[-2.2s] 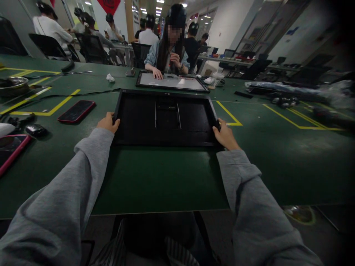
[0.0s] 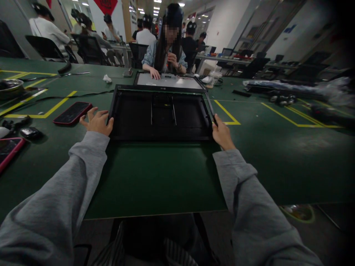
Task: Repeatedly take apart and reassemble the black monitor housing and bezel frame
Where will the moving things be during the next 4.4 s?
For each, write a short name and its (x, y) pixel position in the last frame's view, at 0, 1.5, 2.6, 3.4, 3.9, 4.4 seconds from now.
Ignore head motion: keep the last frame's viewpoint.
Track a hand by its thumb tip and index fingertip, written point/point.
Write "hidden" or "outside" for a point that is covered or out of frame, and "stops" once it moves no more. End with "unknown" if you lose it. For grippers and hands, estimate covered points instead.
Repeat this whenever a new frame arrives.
black monitor back housing: (162, 117) (183, 119) (212, 115) (241, 114) (242, 114) (212, 118)
black monitor bezel frame: (162, 112) (183, 117) (212, 113) (241, 113) (243, 112) (212, 116)
left hand: (114, 120)/(115, 115) (133, 123)/(133, 118) (127, 123)/(115, 129) (128, 124)/(118, 129) (129, 125)/(118, 129) (132, 126)/(122, 130)
right hand: (212, 124)/(215, 114) (176, 125)/(172, 119) (175, 131)/(172, 117) (209, 127)/(212, 120) (211, 127)/(211, 116) (171, 132)/(168, 122)

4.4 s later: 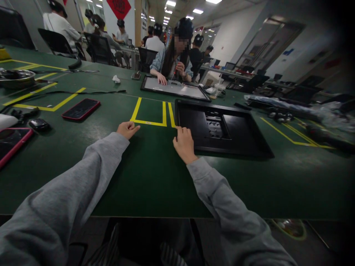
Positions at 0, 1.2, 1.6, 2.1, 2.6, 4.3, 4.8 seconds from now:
black monitor back housing: (219, 128) (174, 125) (177, 126) (169, 121) stops
black monitor bezel frame: (219, 126) (174, 124) (177, 124) (169, 119) (180, 96) (168, 120) (169, 120)
left hand: (140, 127)/(130, 130) (124, 124)/(121, 117) (129, 124)/(123, 119) (123, 120)/(117, 116) (120, 108)/(113, 100) unknown
right hand: (177, 137)/(174, 127) (178, 129)/(174, 123) (210, 129)/(214, 123) (213, 134)/(217, 126) (238, 125)/(247, 112) (215, 134)/(216, 126) (215, 127)/(211, 122)

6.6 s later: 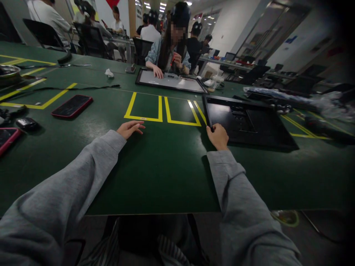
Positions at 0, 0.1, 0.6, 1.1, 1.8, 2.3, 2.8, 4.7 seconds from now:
black monitor back housing: (246, 123) (245, 123) (244, 122) (244, 122) (212, 123) (165, 123) stops
black monitor bezel frame: (246, 122) (245, 122) (254, 121) (257, 123) (227, 126) (173, 123) (174, 122) (165, 119)
left hand: (140, 125)/(144, 123) (140, 126)/(144, 123) (142, 127)/(145, 125) (142, 128)/(146, 126) (142, 127)/(144, 123) (122, 114)/(114, 104) (119, 113)/(116, 104) unknown
right hand: (208, 127)/(211, 128) (209, 127)/(212, 129) (220, 128)/(223, 130) (213, 126)/(218, 120) (165, 128)/(166, 122) (148, 128)/(145, 122) (223, 135)/(228, 130) (214, 135)/(215, 127)

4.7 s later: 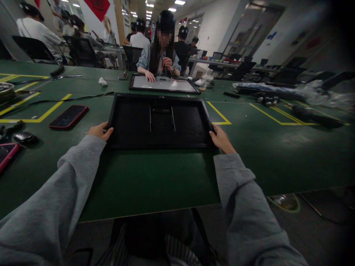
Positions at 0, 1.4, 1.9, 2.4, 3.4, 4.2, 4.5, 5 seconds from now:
black monitor back housing: (161, 122) (161, 121) (162, 119) (163, 117) (163, 117) (163, 117) (164, 117) (173, 118)
black monitor bezel frame: (161, 120) (161, 119) (162, 117) (163, 116) (163, 116) (164, 116) (164, 116) (173, 117)
right hand: (209, 131)/(209, 124) (209, 129)/(211, 121) (210, 127)/(210, 121) (209, 128)/(211, 122) (209, 127)/(209, 121) (211, 126)/(211, 122) (212, 127)/(212, 124) (212, 123)/(216, 113)

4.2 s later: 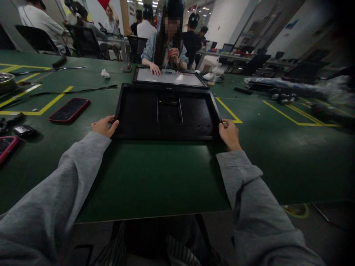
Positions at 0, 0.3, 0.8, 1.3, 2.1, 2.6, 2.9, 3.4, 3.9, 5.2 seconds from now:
black monitor back housing: (169, 113) (169, 113) (179, 114) (183, 115) (228, 117) (258, 115) (256, 115) (256, 115) (255, 115) (173, 120)
black monitor bezel frame: (169, 112) (169, 112) (179, 113) (184, 113) (228, 115) (261, 113) (268, 109) (262, 113) (262, 113) (183, 118)
left hand: (118, 122)/(116, 117) (119, 123)/(117, 118) (130, 125)/(128, 119) (124, 122)/(127, 116) (126, 126)/(131, 120) (127, 127)/(132, 121) (127, 127)/(132, 122) (127, 128)/(132, 123) (127, 128)/(133, 123) (122, 122)/(123, 114)
right hand: (220, 124)/(221, 120) (221, 125)/(221, 122) (223, 121)/(229, 110) (130, 126)/(129, 109) (188, 126)/(191, 117) (223, 118)/(226, 122) (230, 118)/(233, 120) (226, 117)/(231, 112) (219, 126)/(219, 117) (185, 117)/(181, 109)

